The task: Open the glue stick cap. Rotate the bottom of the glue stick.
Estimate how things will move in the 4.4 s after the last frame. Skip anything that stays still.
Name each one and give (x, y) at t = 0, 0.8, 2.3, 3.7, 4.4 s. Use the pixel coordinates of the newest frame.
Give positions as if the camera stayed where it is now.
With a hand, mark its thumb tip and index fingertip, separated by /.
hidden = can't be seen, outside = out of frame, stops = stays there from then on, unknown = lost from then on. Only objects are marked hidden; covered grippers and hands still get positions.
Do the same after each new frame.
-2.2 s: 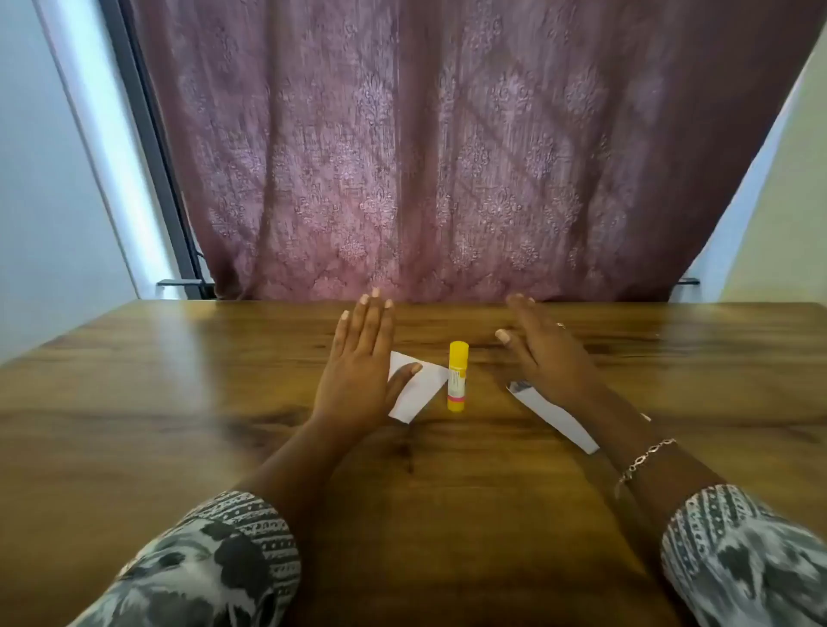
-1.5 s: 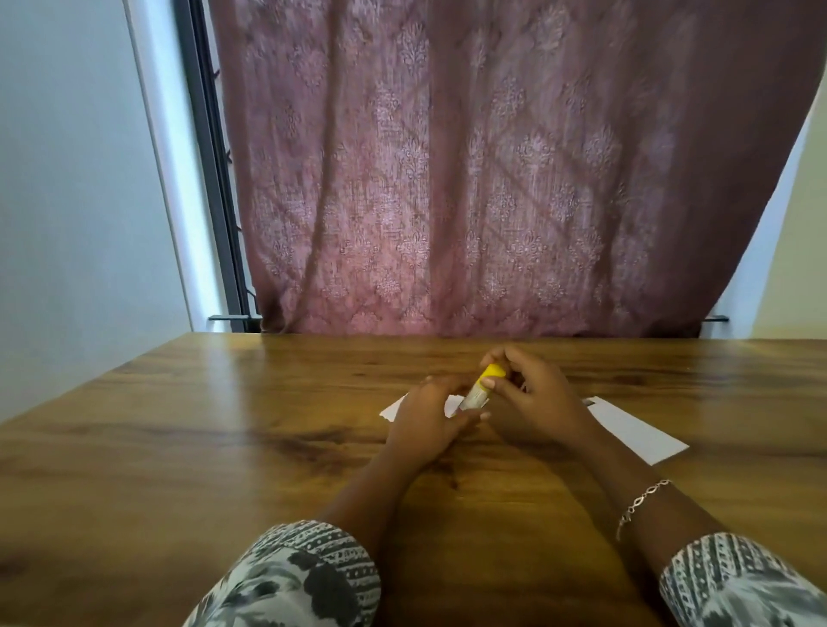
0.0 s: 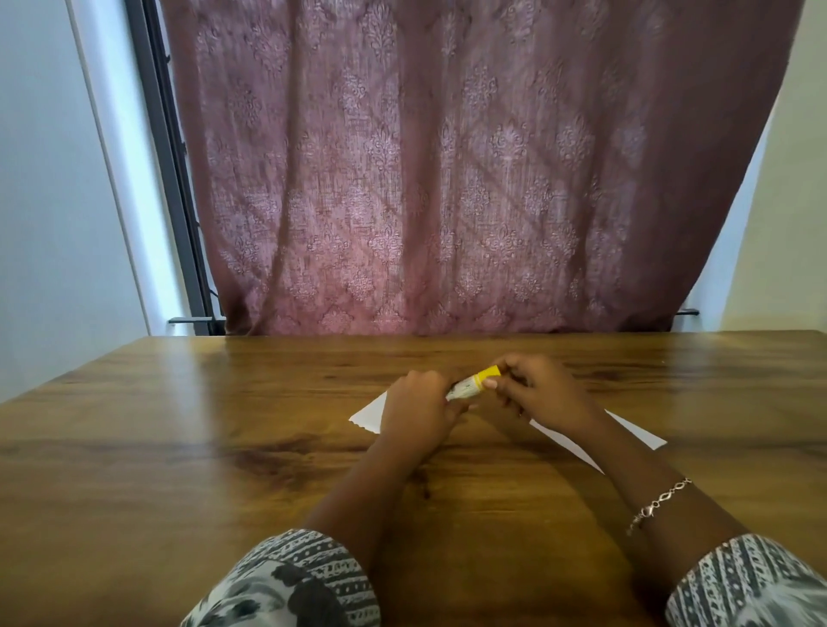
glue stick: (463, 389) (460, 396) (427, 379) (454, 372) (446, 368)
yellow glue stick cap: (488, 376) (488, 384) (512, 410) hidden hidden
left hand: (475, 393)/(466, 378) (471, 399)/(469, 382) (447, 387)/(429, 370) (465, 377)/(461, 368) (457, 371)/(452, 365)
right hand: (483, 379)/(481, 376) (475, 387)/(470, 390) (507, 424)/(501, 408) (438, 410)/(442, 390) (445, 395)/(440, 389)

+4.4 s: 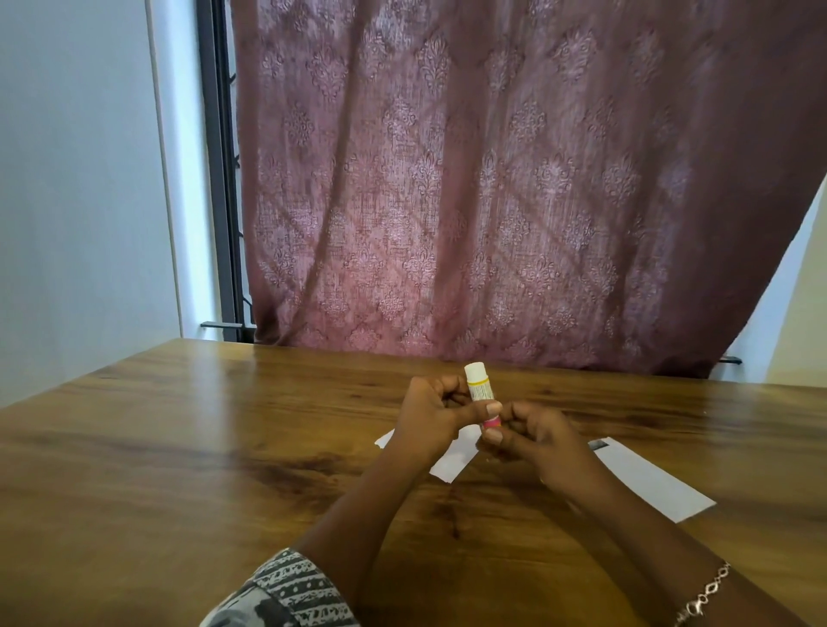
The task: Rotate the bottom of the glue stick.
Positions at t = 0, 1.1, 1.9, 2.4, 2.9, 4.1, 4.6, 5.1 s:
glue stick: (483, 399) (489, 400) (495, 409) (498, 410) (497, 414) (494, 416) (492, 408) (491, 403)
left hand: (495, 404)/(489, 397) (501, 411)/(497, 399) (510, 424)/(501, 407) (510, 427)/(507, 409) (509, 426)/(503, 410) (510, 429)/(505, 413) (504, 418)/(500, 404) (500, 413)/(499, 400)
right hand: (480, 428)/(477, 421) (477, 439)/(480, 402) (472, 449)/(479, 403) (477, 452)/(479, 400) (478, 446)/(472, 397) (470, 451)/(468, 407) (486, 447)/(473, 399) (483, 437)/(475, 389)

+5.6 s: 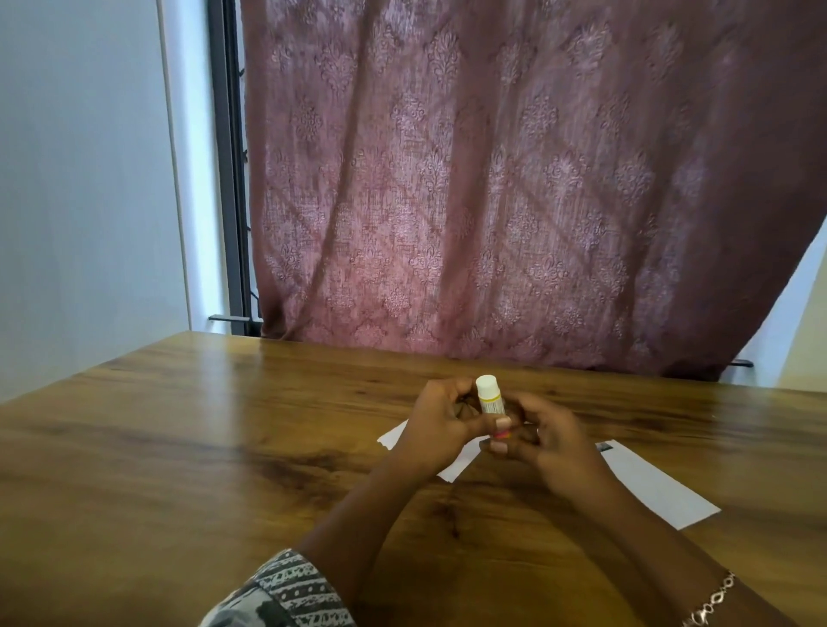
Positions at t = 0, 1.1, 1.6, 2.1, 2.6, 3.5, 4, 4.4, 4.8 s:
glue stick: (494, 410) (493, 408) (492, 407) (492, 401) (492, 400) (493, 406) (492, 405) (504, 415) (464, 439)
small square white paper: (455, 462) (455, 462) (455, 462) (455, 462) (455, 462) (455, 462) (455, 462) (455, 462) (417, 442)
left hand: (506, 420)/(500, 405) (500, 415)/(499, 405) (502, 415)/(499, 406) (501, 406)/(499, 402) (501, 407)/(499, 402) (506, 416)/(500, 408) (498, 416)/(497, 406) (434, 398)/(429, 404) (396, 422)/(385, 421)
right hand: (482, 442)/(480, 395) (487, 441)/(481, 395) (483, 441)/(481, 394) (482, 444)/(478, 389) (481, 441)/(476, 388) (469, 450)/(473, 392) (489, 439)/(484, 388) (481, 428)/(477, 409) (444, 454)/(442, 433)

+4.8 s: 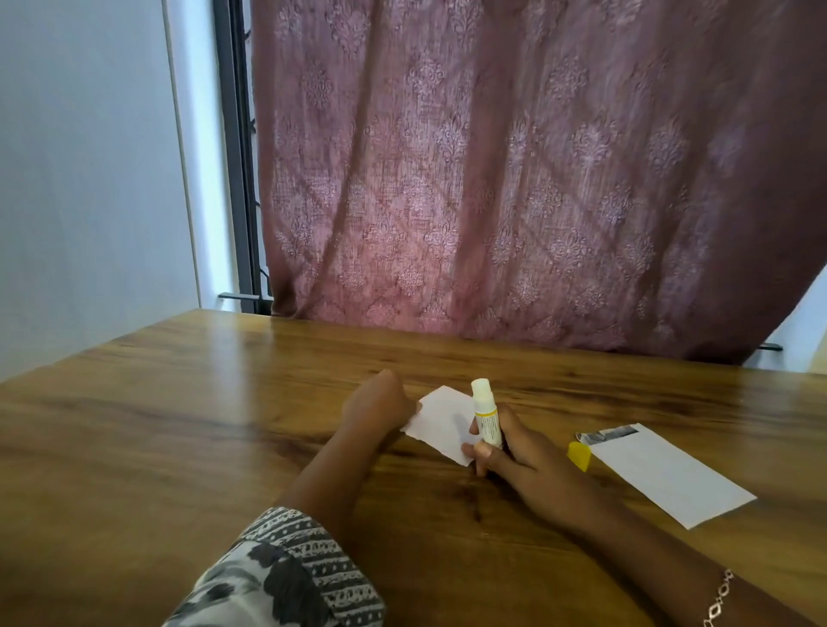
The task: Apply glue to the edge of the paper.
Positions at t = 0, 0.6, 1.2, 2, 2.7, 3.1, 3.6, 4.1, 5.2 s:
glue stick: (487, 420) (481, 427) (544, 381) (503, 391) (492, 401) (490, 403) (494, 406) (493, 409) (512, 435)
small square white paper: (442, 423) (436, 435) (439, 472) (445, 480) (444, 482) (443, 485) (449, 489) (447, 491) (447, 499)
left hand: (412, 402)/(400, 401) (431, 428)/(404, 408) (426, 449)/(427, 430) (469, 478)/(467, 430) (465, 477)/(466, 433) (465, 476)/(467, 435) (464, 476)/(465, 435) stops
right hand: (465, 436)/(463, 413) (457, 446)/(454, 425) (534, 389)/(536, 357) (488, 391)/(490, 394) (478, 401)/(485, 405) (472, 404)/(480, 403) (478, 406)/(485, 402) (475, 411)/(483, 408) (490, 435)/(496, 427)

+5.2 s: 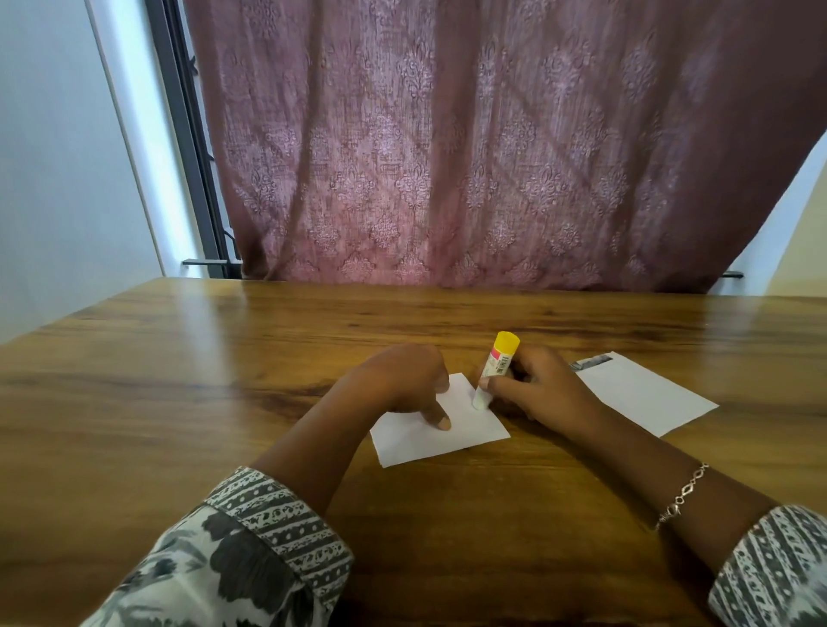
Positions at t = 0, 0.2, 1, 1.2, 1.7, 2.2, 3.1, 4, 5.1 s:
glue stick: (495, 370) (497, 375) (506, 382) (516, 368) (530, 349) (530, 341) (496, 325) (486, 331) (485, 334)
small square white paper: (434, 419) (434, 419) (433, 419) (432, 421) (437, 405) (438, 385) (444, 388) stops
left hand: (449, 415)/(446, 379) (450, 414)/(447, 378) (449, 413)/(451, 376) (438, 412)/(475, 387) (446, 414)/(467, 376) (465, 379)/(444, 359) (452, 382)/(452, 356) stops
right hand: (473, 372)/(479, 364) (477, 378)/(482, 371) (482, 382)/(489, 379) (492, 371)/(492, 368) (509, 347)/(513, 352) (510, 340)/(515, 332) (480, 323)/(488, 330) (472, 330)/(482, 334) (471, 336)/(480, 340)

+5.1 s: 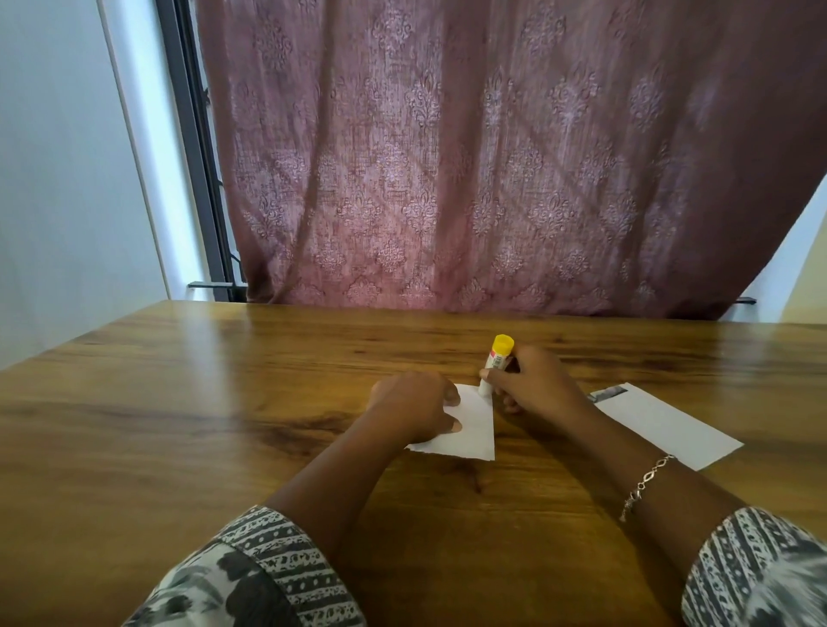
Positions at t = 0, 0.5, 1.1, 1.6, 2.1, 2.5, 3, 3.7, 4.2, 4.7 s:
glue stick: (495, 365) (497, 374) (497, 388) (492, 405) (512, 389) (527, 373) (529, 369) (509, 384) (498, 392) (477, 405)
small square white paper: (452, 421) (451, 421) (451, 421) (450, 421) (443, 423) (439, 425) stops
left hand: (461, 415)/(459, 389) (459, 416)/(458, 390) (460, 416)/(459, 390) (459, 416)/(458, 390) (454, 418)/(445, 393) (448, 428)/(424, 395) (459, 402)/(418, 383) (441, 422)/(451, 404) stops
right hand: (480, 367)/(490, 370) (480, 375)/(491, 377) (477, 393)/(487, 391) (473, 410)/(481, 405) (492, 386)/(498, 392) (507, 368)/(509, 371) (510, 367)/(512, 367) (491, 382)/(501, 377) (478, 393)/(486, 385) (454, 411)/(464, 411)

